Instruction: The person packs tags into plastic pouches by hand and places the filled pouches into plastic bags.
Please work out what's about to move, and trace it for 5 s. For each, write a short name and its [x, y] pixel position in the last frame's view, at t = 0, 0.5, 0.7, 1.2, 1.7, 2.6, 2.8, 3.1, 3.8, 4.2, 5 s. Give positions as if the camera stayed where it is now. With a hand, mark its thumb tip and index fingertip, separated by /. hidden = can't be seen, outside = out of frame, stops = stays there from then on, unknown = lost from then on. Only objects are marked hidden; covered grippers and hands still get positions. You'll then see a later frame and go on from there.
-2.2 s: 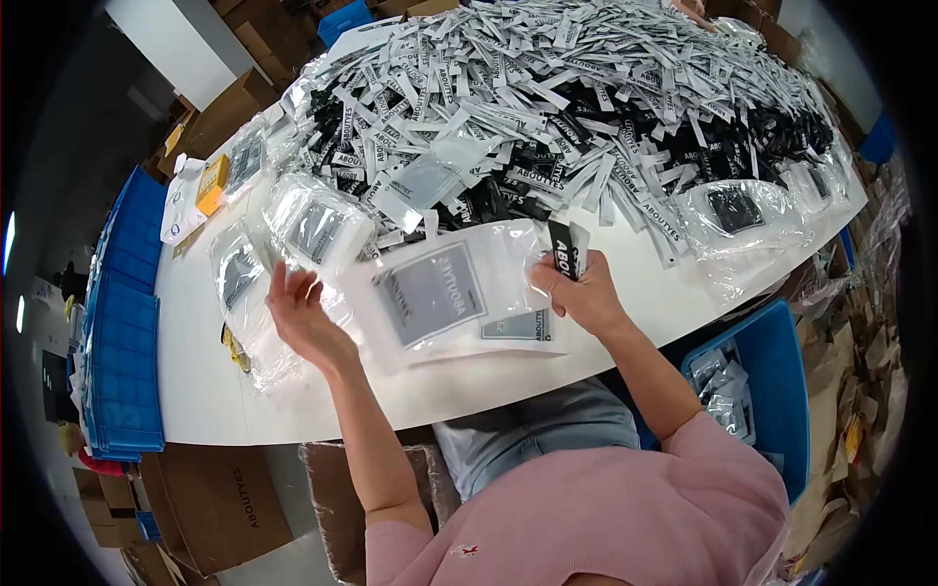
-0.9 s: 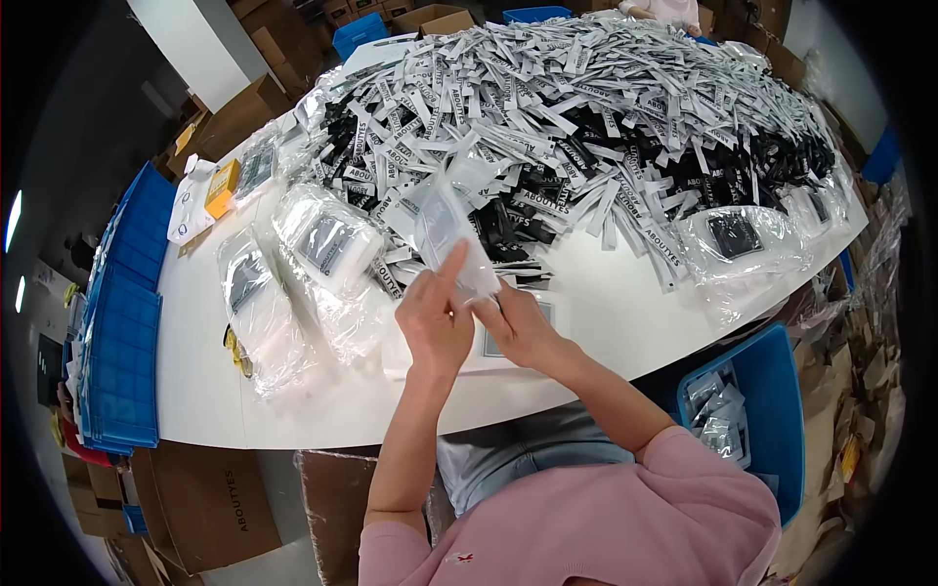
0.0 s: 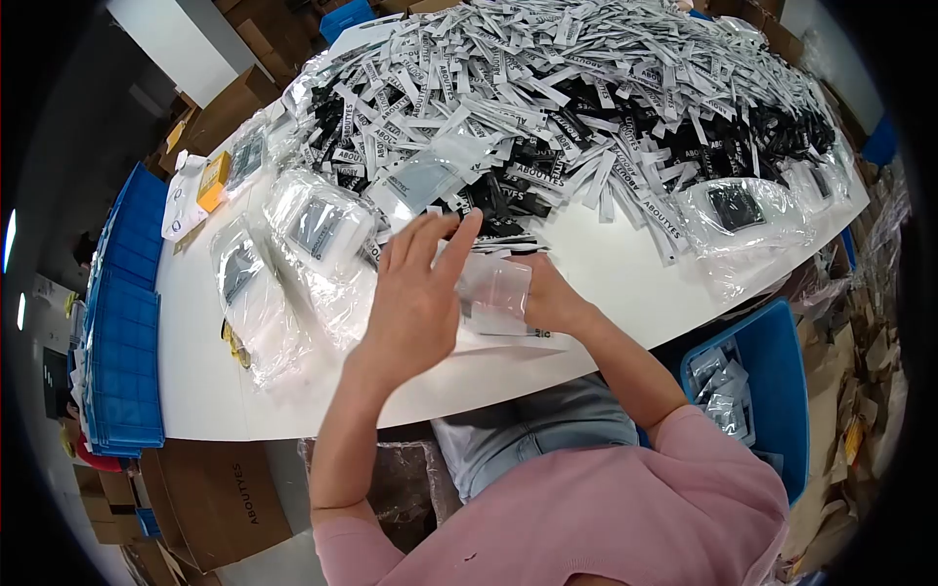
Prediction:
clear pouch with grey printed panel: [481, 287] [458, 352] [470, 358] [599, 387] hidden hidden hidden hidden hidden hidden hidden
bunch of black and white tags: [447, 311] [446, 365] [458, 377] [600, 390] hidden hidden hidden hidden hidden hidden hidden
clear pouch with grey printed panel: [506, 304] [506, 304] [506, 304] [506, 304] [506, 304] [482, 301] [468, 302] [401, 317] [427, 252] [438, 261] [414, 249]
bunch of black and white tags: hidden hidden hidden hidden hidden [559, 188] [589, 234] [555, 261] [544, 249] [499, 307] [480, 280]
left hand: [458, 284]/[468, 212] [479, 288]/[468, 305] [468, 308]/[454, 329] [504, 345]/[485, 351] [527, 345]/[533, 304] [483, 333]/[497, 311] [476, 329]/[491, 306] [365, 316]/[366, 299] [270, 303]/[261, 266] [465, 309]/[477, 300] [449, 296]/[446, 259]
right hand: [486, 295]/[475, 283] [490, 303]/[502, 303] [505, 321]/[520, 320] [626, 350]/[624, 344] [534, 178]/[538, 171] [546, 188]/[545, 187] [566, 231]/[568, 231] [528, 264]/[542, 292] [509, 269]/[511, 282] [473, 317]/[485, 307] [472, 291]/[482, 275]

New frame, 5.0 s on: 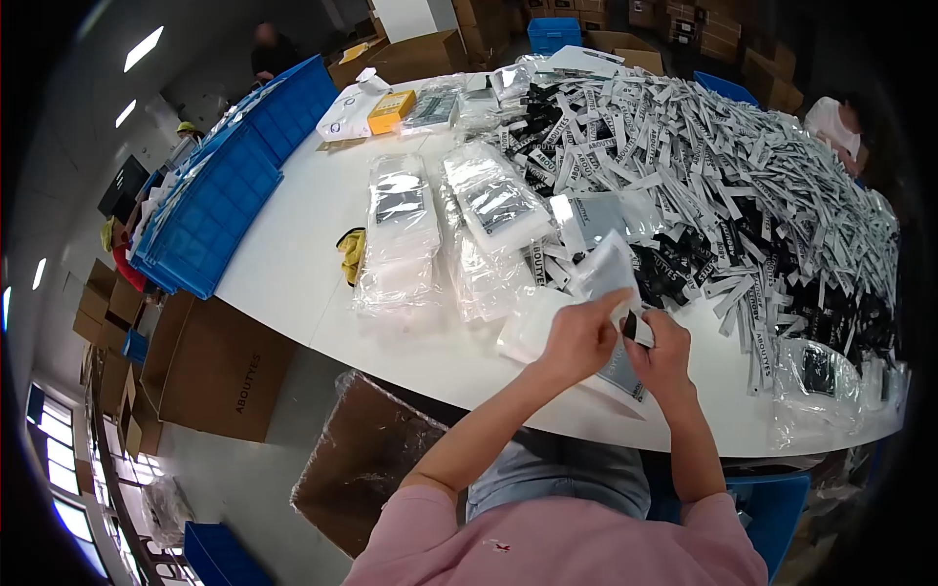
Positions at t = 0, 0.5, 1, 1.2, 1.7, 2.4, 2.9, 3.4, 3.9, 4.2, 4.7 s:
clear pouch with grey printed panel: [607, 275] [615, 298] [572, 284] [575, 285] [606, 308] [558, 386] [590, 391] [614, 433] [740, 556] hidden hidden
bunch of black and white tags: [636, 328] [631, 371] [631, 352] [593, 298] [607, 306] [548, 385] [582, 398] [610, 439] [738, 559] hidden hidden
left hand: [605, 328]/[621, 297] [624, 351]/[640, 313] [602, 345]/[586, 295] [605, 349]/[593, 304] [643, 366]/[627, 324] [590, 346]/[579, 350] [600, 343]/[593, 349] [625, 398]/[619, 395] [616, 549]/[667, 501] [465, 500]/[436, 449] [436, 374]/[405, 309]
right hand: [624, 334]/[640, 325] [626, 328]/[617, 335] [632, 344]/[632, 324] [623, 340]/[632, 314] [668, 338]/[678, 310] [617, 348]/[606, 349] [633, 368]/[636, 370] [650, 411]/[651, 407] [767, 537]/[777, 533] [806, 462]/[833, 427] unknown

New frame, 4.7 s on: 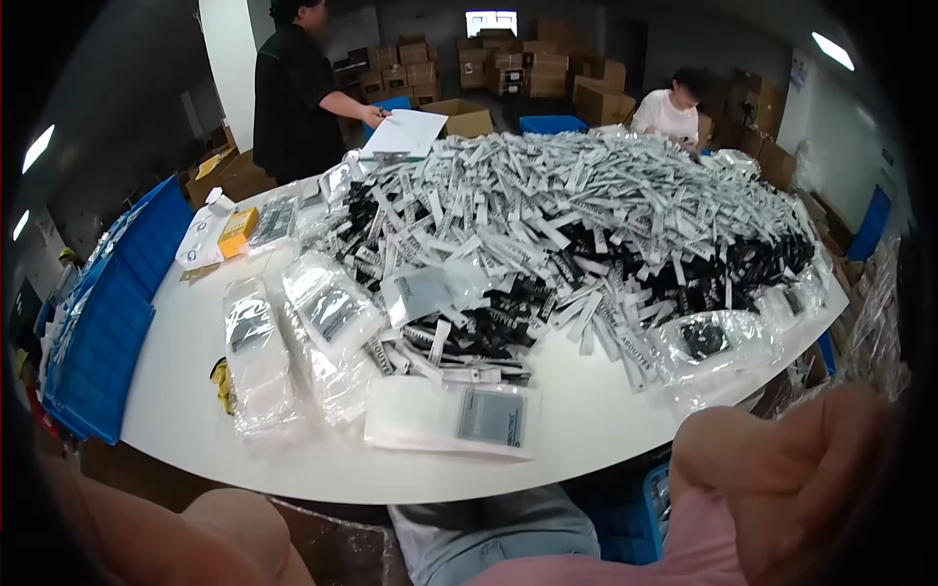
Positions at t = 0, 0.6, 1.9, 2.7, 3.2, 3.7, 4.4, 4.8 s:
left hand: [258, 471]/[219, 427] [277, 448]/[237, 405] outside outside [397, 585]/outside outside [399, 585]/[397, 584] outside

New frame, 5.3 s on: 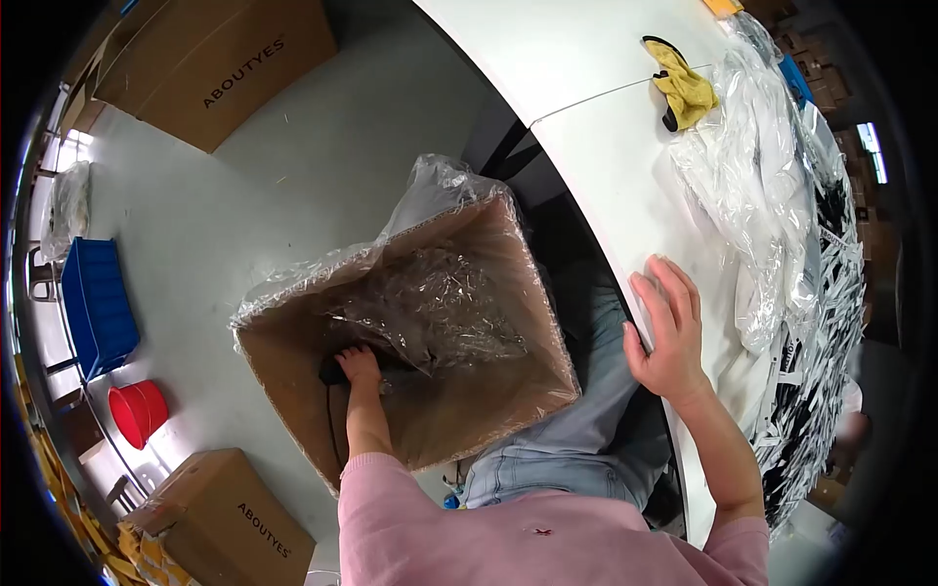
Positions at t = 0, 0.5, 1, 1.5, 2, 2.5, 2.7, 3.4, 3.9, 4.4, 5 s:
black corded device: [369, 363] [368, 364] [372, 368] [401, 366] [444, 366] [460, 337] [450, 335] [444, 334] stops
left hand: [365, 355]/[361, 351] [360, 352]/[354, 347] [367, 362]/[367, 358] [380, 390]/[381, 384] [407, 387]/[416, 375] [422, 370]/[431, 352] [421, 359]/[427, 339] [412, 369]/[415, 345] [415, 375]/[415, 350] [429, 369]/[425, 359] [419, 385]/[416, 368]

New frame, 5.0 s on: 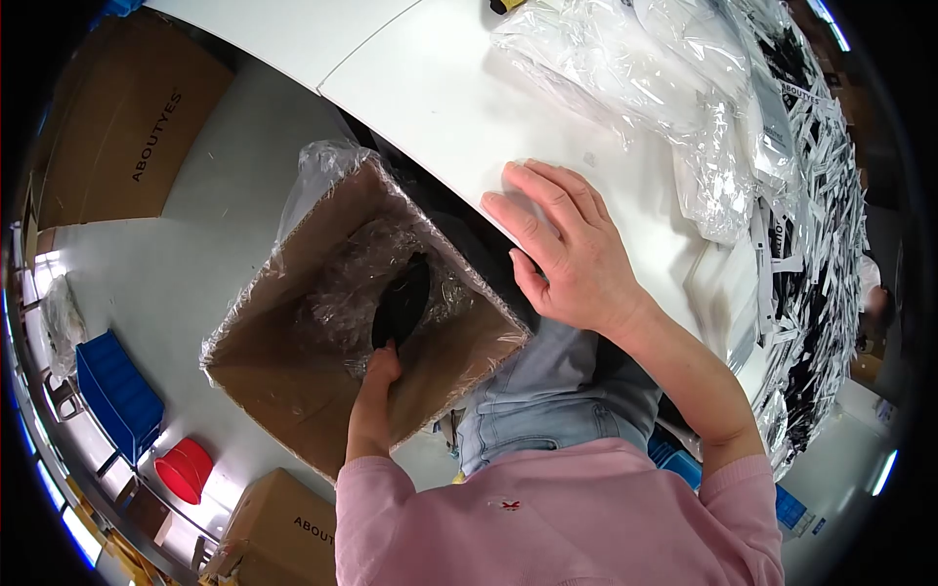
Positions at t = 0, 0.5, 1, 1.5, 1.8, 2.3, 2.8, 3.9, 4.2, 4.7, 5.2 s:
left hand: [396, 359]/[390, 342] [353, 420]/[347, 420] [376, 488]/[354, 476] [389, 435]/[367, 423] [413, 433]/[391, 417] [456, 430]/[437, 410] [533, 427]/[518, 403] [658, 416]/[657, 392] [688, 444]/[695, 424] [719, 379]/[739, 377] [723, 371]/[741, 370]
right hand: [527, 242]/[494, 200] [528, 243]/[495, 205] [540, 254]/[514, 208] [545, 273]/[534, 234] [734, 423]/[747, 406] unknown

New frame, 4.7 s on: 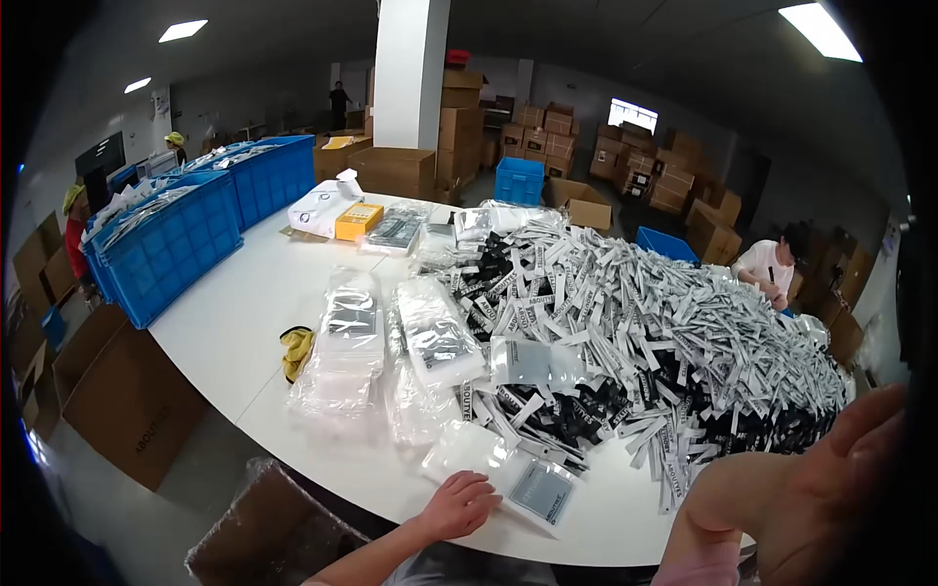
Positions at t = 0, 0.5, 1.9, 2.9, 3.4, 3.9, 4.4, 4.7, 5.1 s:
clear pouch with grey printed panel: [523, 483] [523, 483] [523, 483] [526, 488] [527, 438] [489, 446] [577, 398] [529, 430] [524, 439]
bunch of black and white tags: hidden hidden [636, 433] [631, 484] [601, 491] [525, 479] [636, 444] [532, 482] [513, 487]
left hand: [485, 512]/[496, 501] [489, 506]/[499, 497] [488, 506]/[502, 496] [526, 516]/[544, 491] [497, 455]/[507, 451] [476, 423]/[499, 434] [421, 403]/[426, 377] [517, 483]/[524, 472] [514, 476]/[519, 466]

